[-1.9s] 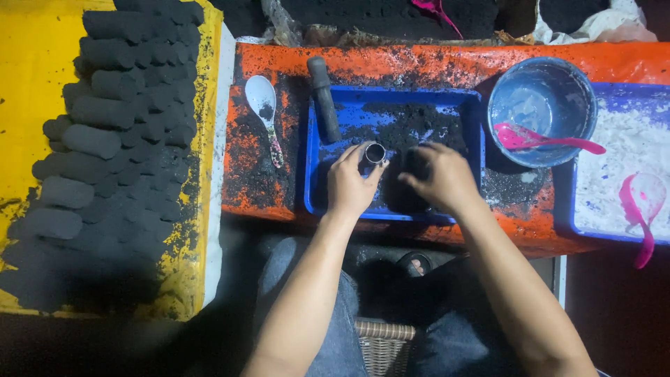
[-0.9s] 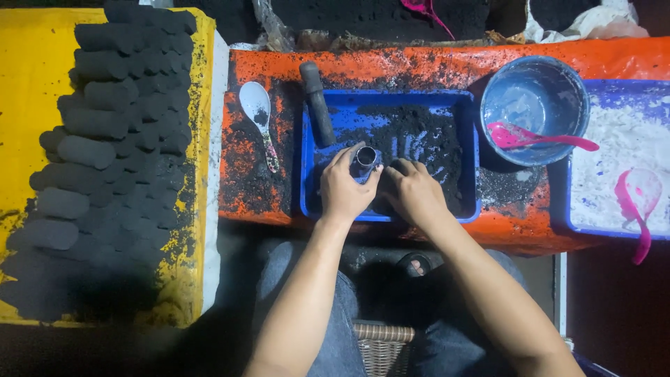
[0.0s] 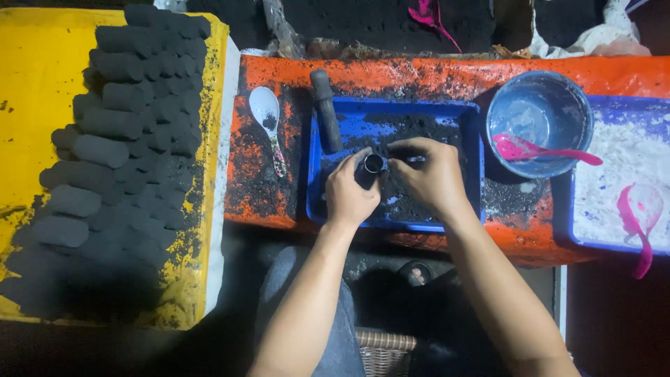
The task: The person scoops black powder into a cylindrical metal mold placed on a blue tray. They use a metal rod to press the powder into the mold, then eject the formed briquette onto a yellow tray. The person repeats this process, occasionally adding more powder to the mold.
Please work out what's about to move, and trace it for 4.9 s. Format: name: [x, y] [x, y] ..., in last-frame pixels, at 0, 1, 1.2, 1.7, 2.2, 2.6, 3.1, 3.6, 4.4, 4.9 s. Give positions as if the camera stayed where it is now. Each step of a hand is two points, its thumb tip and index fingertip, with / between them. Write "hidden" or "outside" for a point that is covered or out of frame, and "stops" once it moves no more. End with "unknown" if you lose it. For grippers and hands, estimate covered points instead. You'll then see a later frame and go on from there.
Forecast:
right hand: [393, 160]/[389, 147] [423, 211]/[430, 179] [419, 203]/[414, 189] [422, 173]/[424, 164] [376, 163]/[373, 153] [411, 196]/[421, 167] [417, 200]/[412, 196] [386, 157]/[382, 147] [442, 150]/[446, 136] [396, 149]/[409, 127]

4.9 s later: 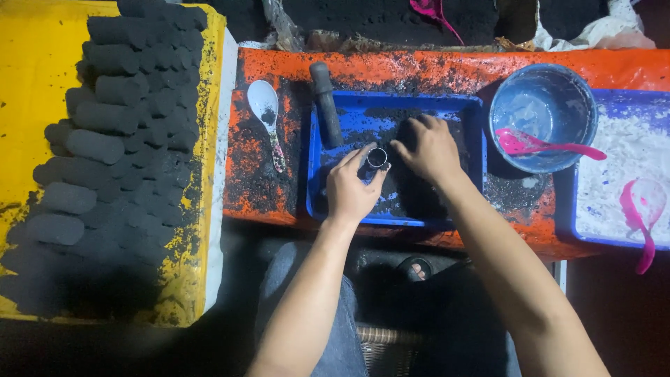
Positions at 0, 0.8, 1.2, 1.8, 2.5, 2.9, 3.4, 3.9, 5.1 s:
left hand: [379, 170]/[374, 145] [382, 171]/[375, 147] [382, 169]/[376, 145] [380, 172]/[375, 146] [392, 181]/[384, 181] [393, 181]/[398, 175] [394, 175]/[389, 149] [383, 175]/[371, 144] [388, 169]/[374, 145]
right hand: [397, 144]/[411, 121] [433, 178]/[427, 171] [424, 166]/[422, 158] [398, 154]/[392, 146] [415, 172]/[430, 153] [411, 197]/[415, 161] [417, 182]/[409, 179] [406, 155]/[401, 145] [396, 164]/[401, 137]

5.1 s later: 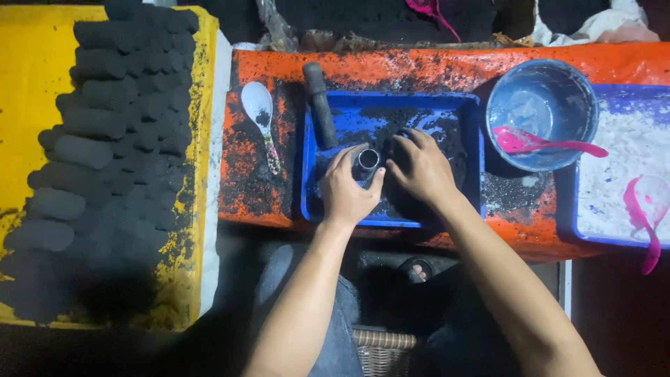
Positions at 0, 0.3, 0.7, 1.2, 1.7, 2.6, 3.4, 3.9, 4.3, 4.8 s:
right hand: [390, 165]/[395, 137] [380, 160]/[375, 141] [387, 187]/[382, 169] [408, 154]/[405, 145] [368, 157]/[361, 146] [421, 191]/[415, 182] [406, 189]/[403, 171] [413, 171]/[412, 164] [369, 155]/[362, 146] [367, 162]/[361, 152]

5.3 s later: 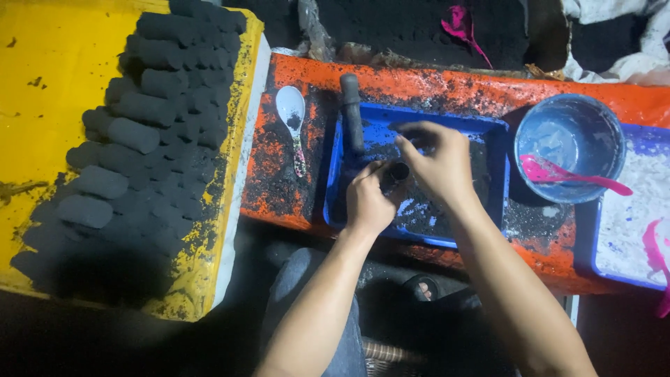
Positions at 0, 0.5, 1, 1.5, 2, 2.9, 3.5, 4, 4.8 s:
dark gray metal rod: [352, 114] [348, 105] [405, 78] [467, 156] [426, 165] [406, 188] [416, 171] [442, 163] [430, 153]
left hand: [409, 182]/[400, 170] [410, 180]/[397, 169] [402, 184]/[394, 170] [405, 180]/[398, 166] [406, 178]/[397, 162] [392, 183]/[395, 162] [404, 181]/[393, 162] [414, 183]/[394, 159] [405, 182]/[395, 166]
right hand: [400, 137]/[398, 128] [342, 98]/[368, 89] [409, 61]/[418, 48] [447, 151]/[463, 137] [412, 171]/[429, 158] [400, 196]/[393, 180] [418, 175]/[430, 166] [433, 166]/[448, 170] [435, 156]/[457, 132]

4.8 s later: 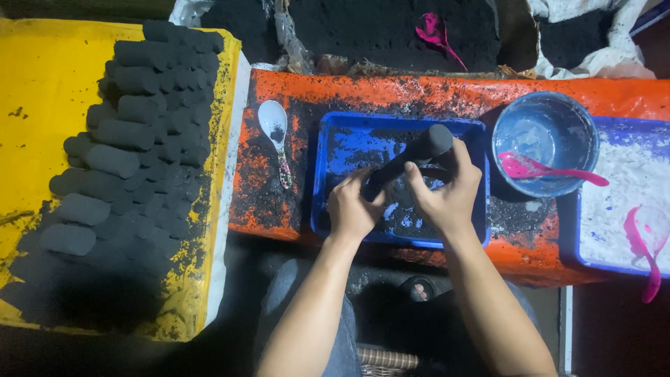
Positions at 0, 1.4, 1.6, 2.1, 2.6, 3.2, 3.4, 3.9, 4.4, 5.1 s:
cylindrical metal mold: [371, 190] [371, 186] [369, 188] [371, 187] [369, 187] [371, 189] [373, 188] [373, 192] [373, 194] [385, 190]
dark gray metal rod: [408, 159] [392, 162] [383, 169] [388, 168] [381, 172] [383, 172] [385, 172] [384, 177] [388, 171] [386, 164]
left hand: [388, 188]/[377, 172] [388, 186]/[382, 170] [378, 193]/[376, 173] [385, 184]/[382, 173] [384, 182]/[381, 174] [384, 182]/[383, 176] [381, 187]/[384, 180] [386, 181]/[383, 169] [388, 186]/[384, 191] [398, 168]/[381, 149]
right hand: [413, 161]/[432, 138] [392, 172]/[390, 137] [381, 179]/[381, 147] [388, 177]/[386, 140] [377, 170]/[375, 151] [378, 174]/[378, 152] [381, 177]/[380, 155] [378, 178]/[378, 159] [382, 175]/[386, 135] [370, 193]/[378, 173]

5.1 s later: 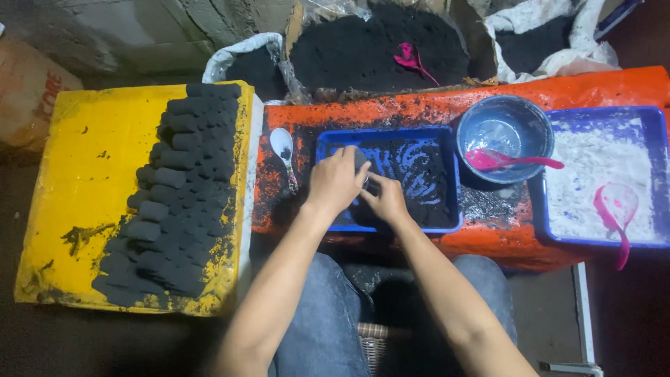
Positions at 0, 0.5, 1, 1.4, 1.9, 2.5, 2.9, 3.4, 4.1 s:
right hand: [358, 191]/[363, 175] [358, 192]/[362, 176] [357, 190]/[361, 176] [358, 192]/[361, 178] [358, 193]/[362, 177] [357, 191]/[362, 179] [357, 190]/[363, 186] stops

